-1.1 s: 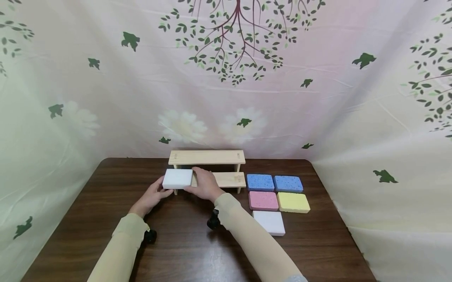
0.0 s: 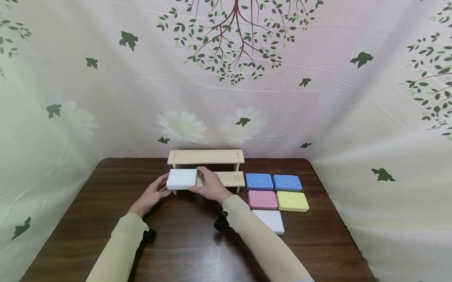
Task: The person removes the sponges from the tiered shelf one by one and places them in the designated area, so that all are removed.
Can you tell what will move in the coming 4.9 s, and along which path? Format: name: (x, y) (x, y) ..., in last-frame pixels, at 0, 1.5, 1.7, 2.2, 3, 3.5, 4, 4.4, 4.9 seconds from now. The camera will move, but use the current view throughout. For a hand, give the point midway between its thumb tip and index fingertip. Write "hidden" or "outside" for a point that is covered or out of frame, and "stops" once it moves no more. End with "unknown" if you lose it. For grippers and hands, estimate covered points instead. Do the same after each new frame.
white sponge: (182, 179) (202, 184) (207, 184) (215, 186) (230, 193) (239, 197) (249, 199) (257, 201) (269, 203)
right hand: (194, 179) (216, 184) (220, 184) (229, 186) (244, 194) (252, 200) (263, 203) (271, 203) (284, 205)

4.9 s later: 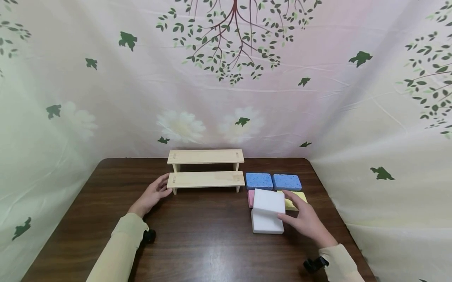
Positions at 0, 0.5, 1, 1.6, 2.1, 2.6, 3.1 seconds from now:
white sponge: (269, 202) (278, 207) (288, 211) (298, 217) (302, 222) stops
right hand: (284, 204) (294, 210) (304, 215) (313, 220) (317, 225) stops

